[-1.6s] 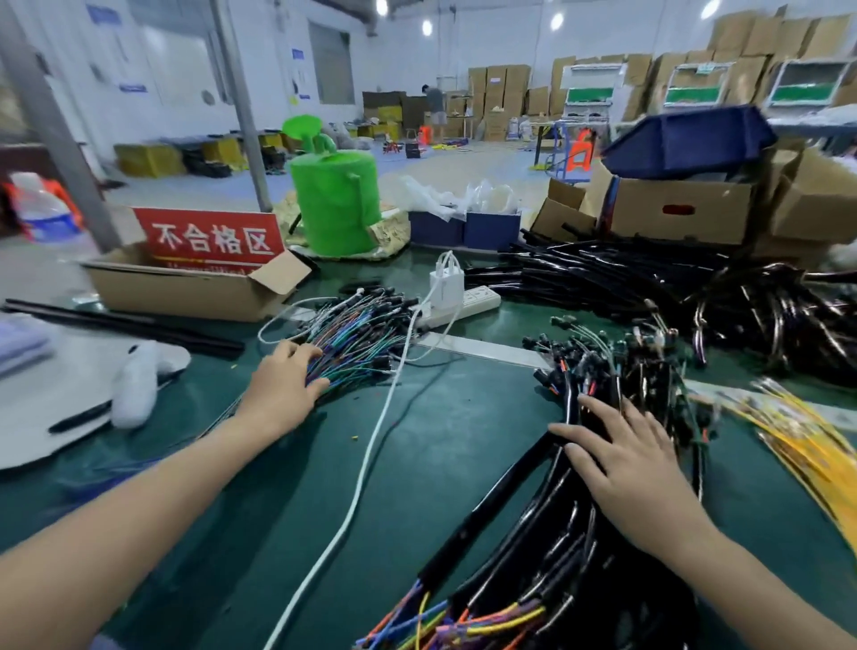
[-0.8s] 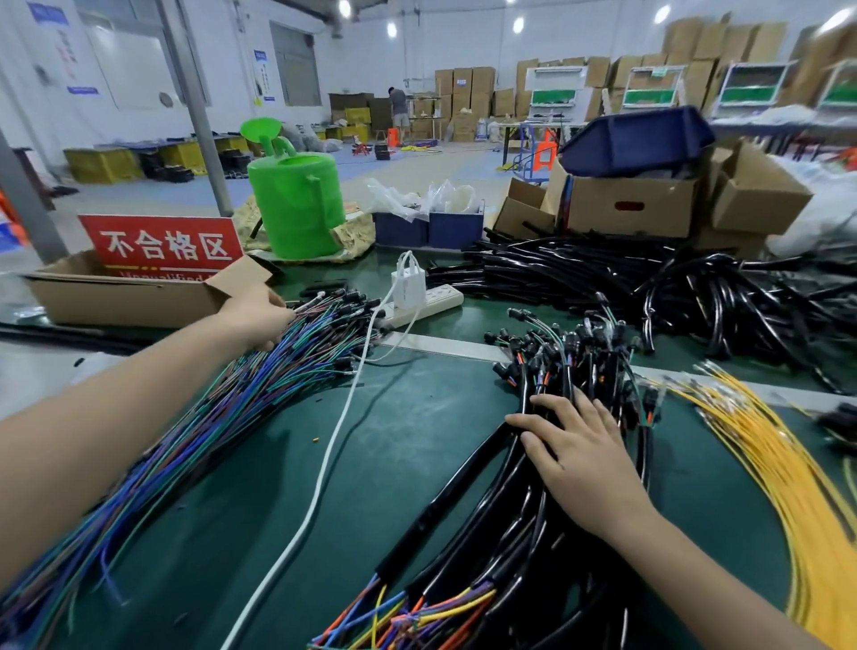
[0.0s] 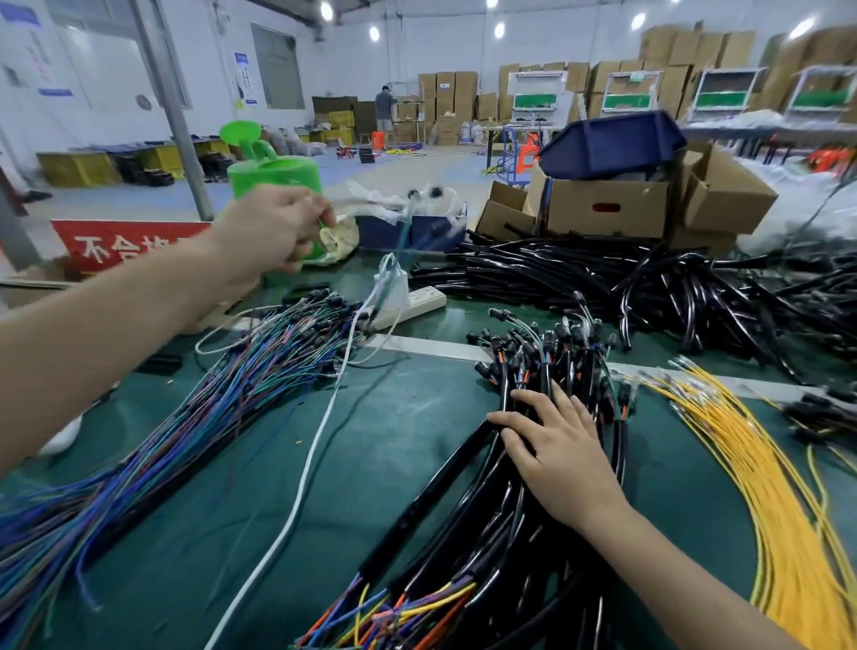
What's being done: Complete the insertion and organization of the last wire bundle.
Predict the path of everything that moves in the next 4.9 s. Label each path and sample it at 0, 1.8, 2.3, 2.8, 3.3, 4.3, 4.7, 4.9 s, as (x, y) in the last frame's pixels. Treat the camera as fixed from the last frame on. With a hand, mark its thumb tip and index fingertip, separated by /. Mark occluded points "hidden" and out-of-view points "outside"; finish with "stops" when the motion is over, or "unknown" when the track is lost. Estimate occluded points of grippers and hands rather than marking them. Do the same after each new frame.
blue, green and purple wire set: (328, 214) (644, 419) (606, 441) (593, 408) (599, 405) (574, 401) (585, 408) (586, 403)
black sleeve tube: hidden hidden (706, 300) (640, 278) (720, 209) (649, 519) (672, 516) (620, 390)
left hand: (322, 195)/(332, 224) (649, 493)/(650, 515) (594, 497)/(643, 483) (597, 478)/(617, 498) (629, 474)/(643, 504) (581, 460)/(611, 458) (596, 465)/(624, 470) (625, 478)/(630, 476)
right hand: (501, 421)/(481, 404) (702, 326)/(683, 253) (698, 338)/(714, 313) (621, 328)/(633, 325) (662, 325)/(681, 301) (721, 460)/(696, 409) (698, 419)/(693, 387) (752, 322)/(760, 300)

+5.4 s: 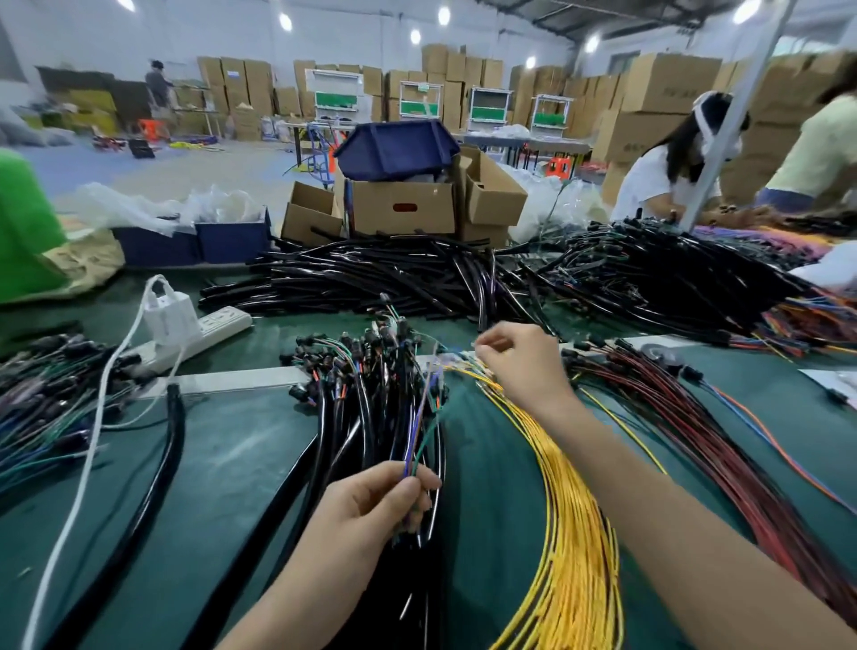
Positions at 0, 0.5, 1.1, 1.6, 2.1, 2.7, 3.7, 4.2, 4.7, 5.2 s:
blue, green and purple wire set: (415, 429) (412, 425) (414, 431) (434, 444) (421, 451) (428, 447) (406, 443) (420, 449) (431, 453) (426, 453)
yellow wire: (636, 442) (589, 447) (492, 387) (468, 347) (440, 417) (448, 419) (419, 427) (443, 434) (470, 430) (462, 430)
red and black wire pair: hidden hidden hidden hidden hidden (706, 450) (469, 366) (466, 350) (471, 394) (462, 402)
orange and blue wire pair: (777, 449) (777, 449) (777, 449) (777, 449) (777, 449) (777, 449) (777, 449) (782, 454) (788, 458) (846, 240)
left hand: (419, 486)/(444, 479) (414, 483)/(441, 473) (414, 480)/(443, 468) (424, 494)/(454, 478) (419, 502)/(438, 506) (424, 505)/(442, 510) (413, 495)/(434, 490) (419, 509)/(434, 510) (416, 499)/(433, 519) (419, 509)/(443, 518)
right hand: (482, 348)/(474, 347) (544, 378)/(544, 386) (474, 305)/(481, 313) (469, 286)/(469, 293) (610, 397)/(618, 406) (657, 391)/(661, 389) (510, 294)/(503, 312) (537, 307)/(533, 330) (779, 447)/(780, 441) outside

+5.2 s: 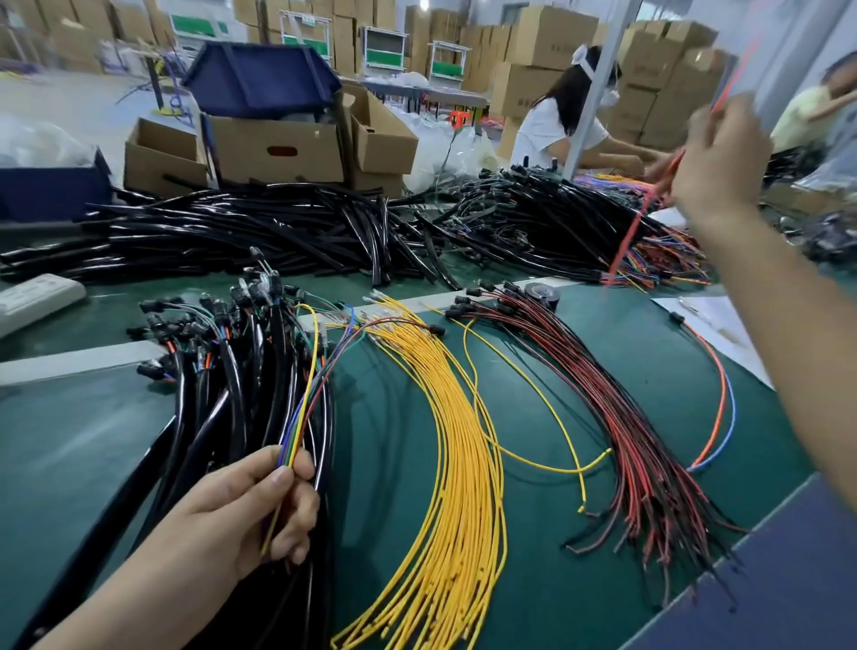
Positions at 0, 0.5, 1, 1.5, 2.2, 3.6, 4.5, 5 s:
blue, green and purple wire set: (297, 415) (276, 445) (283, 417) (308, 403) (291, 406) (286, 414) (300, 421) (304, 411)
yellow wire: (311, 382) (282, 444) (299, 372) (309, 375) (299, 367) (295, 375) (293, 436) (307, 383)
red and black wire pair: (335, 355) (338, 358) (341, 361) (344, 363) (347, 363) (340, 358) (368, 357) (358, 359)
orange and blue wire pair: (676, 168) (280, 394) (306, 428) (489, 314) (585, 351) (461, 432) (119, 232) (428, 236)
second yellow wire: (498, 449) (498, 449) (498, 449) (498, 449) (498, 449) (304, 485) (292, 497) (295, 497)
left hand: (292, 476)/(320, 480) (312, 458)/(314, 471) (289, 464)/(328, 439) (294, 465)/(330, 457) (290, 465)/(317, 468) (286, 459)/(316, 460) (293, 466)/(317, 477) (294, 467)/(310, 479)
right hand: (717, 106)/(690, 125) (280, 272)/(264, 295) (317, 334)/(289, 340) (492, 239)/(466, 248) (615, 281)/(594, 281) (416, 378)/(404, 411) (145, 222)/(128, 263) (386, 207)/(371, 237)

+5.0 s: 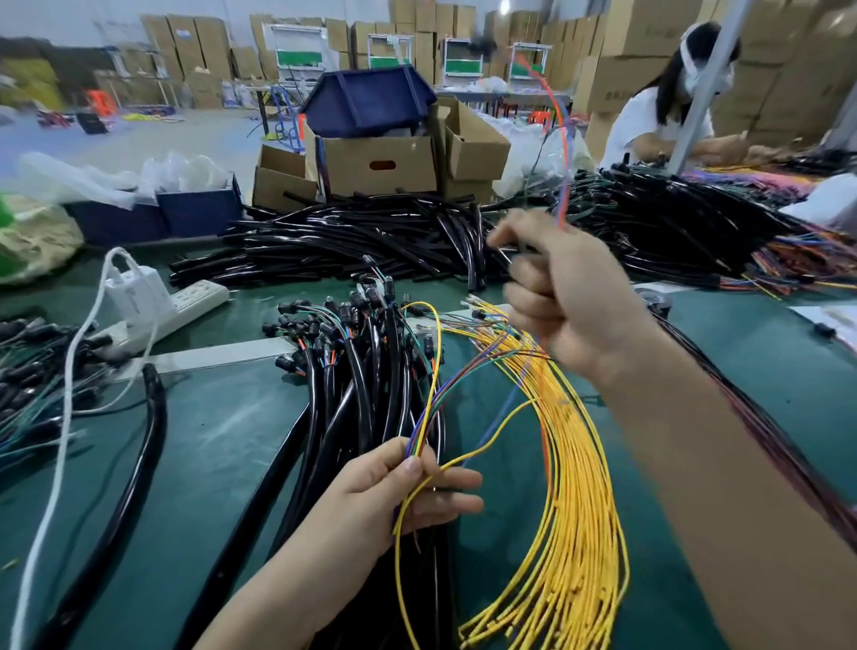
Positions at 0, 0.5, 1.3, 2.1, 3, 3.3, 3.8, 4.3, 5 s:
blue, green and purple wire set: (431, 409) (432, 403) (429, 405) (402, 404) (426, 412) (434, 401) (471, 407) (487, 411) (490, 399)
yellow wire: (434, 382) (434, 373) (430, 378) (405, 377) (427, 378) (435, 370) (471, 390) (487, 398) (474, 373)
red and black wire pair: (482, 362) (483, 355) (478, 354) hidden (477, 342) (495, 346) (520, 351) (535, 385) (515, 359)
orange and blue wire pair: (560, 241) (689, 365) (644, 387) (469, 338) (450, 332) (470, 335) (538, 378) (557, 399) (559, 398)
second yellow wire: (418, 489) (421, 485) (496, 492) (496, 492) (496, 492) (496, 492) (496, 492) (496, 492) hidden
left hand: (424, 460)/(437, 473) (425, 455)/(440, 471) (424, 462)/(434, 472) (417, 446)/(442, 439) (433, 474)/(443, 479) (431, 463)/(438, 479) (452, 479)/(474, 476) (457, 486)/(480, 493) (394, 466)/(385, 484)
right hand: (515, 215)/(503, 244) (624, 315)/(549, 318) (578, 323)/(551, 342) (467, 229)/(438, 281) (586, 340)/(576, 357) (501, 406)/(506, 419) (507, 404)/(483, 414) (490, 427)/(492, 444) (371, 452)/(357, 421)

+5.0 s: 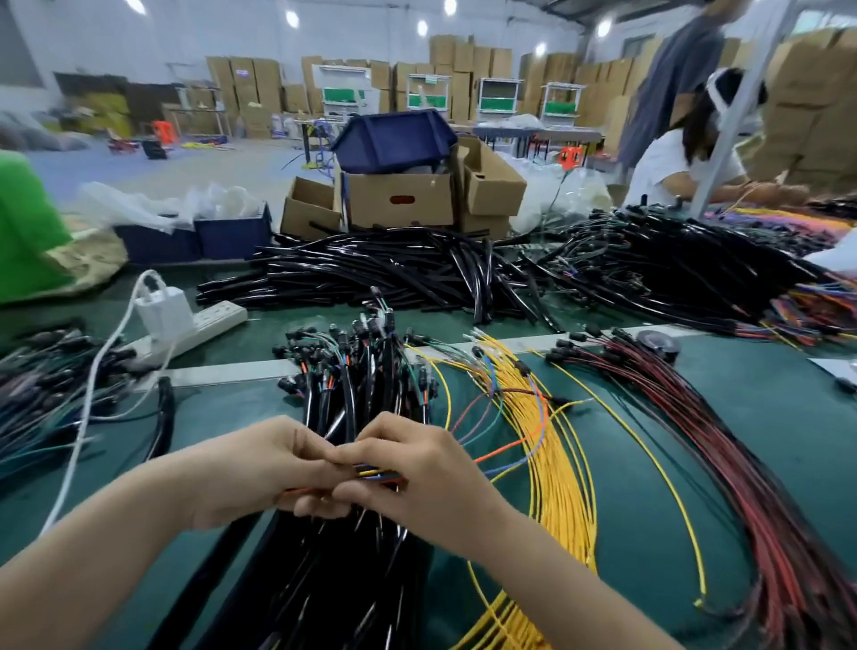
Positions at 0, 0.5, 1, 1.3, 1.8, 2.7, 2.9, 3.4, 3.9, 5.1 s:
blue, green and purple wire set: (462, 436) (489, 448) (474, 433) (473, 437) (483, 438) (499, 441) (496, 445) (506, 432) stops
black sleeve tube: (155, 456) (155, 456) (155, 456) (155, 456) (155, 456) (210, 497) (219, 529) (178, 550) (217, 546) (218, 538)
yellow wire: (449, 409) (466, 423) (439, 418) (440, 423) (437, 424) (464, 423) (465, 424) (460, 410) (462, 408) (467, 412)
red and black wire pair: (489, 398) (496, 402) (483, 407) (486, 405) (494, 409) (515, 399) stops
orange and blue wire pair: (529, 440) (532, 451) (511, 456) (513, 458) (525, 456) (546, 459) (548, 459) (550, 457) (550, 451) (554, 447)
left hand: (362, 495)/(352, 512) (352, 474)/(365, 453) (303, 471)/(332, 455) (307, 480)/(339, 466) (314, 495)/(325, 480) (275, 468)/(297, 463) (320, 468)/(341, 459) (349, 473)/(359, 465) (359, 470)/(382, 444) (382, 493)/(397, 488)
right hand: (342, 479)/(333, 448) (384, 467)/(376, 457) (365, 480)/(359, 466) (360, 486)/(357, 478) (359, 487)/(353, 476) (377, 461)/(362, 445) (377, 467)/(362, 451) (380, 449)/(380, 443) (384, 441)/(375, 432) (391, 475)/(391, 475)

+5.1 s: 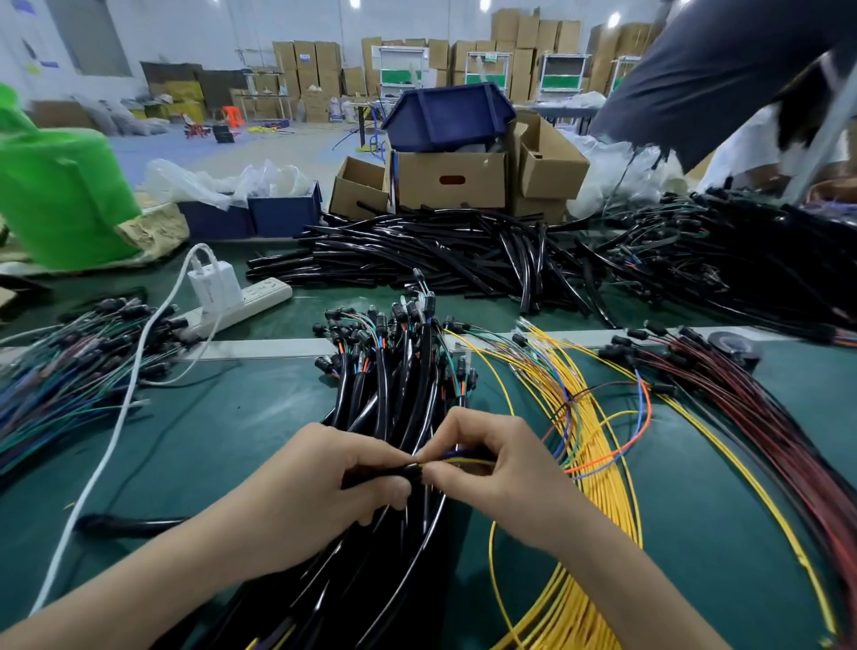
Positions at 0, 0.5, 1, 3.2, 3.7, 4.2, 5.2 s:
blue, green and purple wire set: (552, 436) (550, 422) (438, 364) hidden hidden hidden hidden
black sleeve tube: (241, 516) (264, 496) (235, 525) hidden hidden (379, 507) (379, 507)
yellow wire: (510, 409) (510, 402) (429, 352) hidden hidden hidden hidden
orange and blue wire pair: (609, 458) (599, 444) (450, 358) hidden hidden hidden hidden
left hand: (411, 487)/(428, 484) (434, 438)/(430, 470) (396, 362)/(382, 409) unknown
right hand: (422, 469)/(422, 469) (463, 412)/(470, 434) (456, 285)/(429, 308) unknown

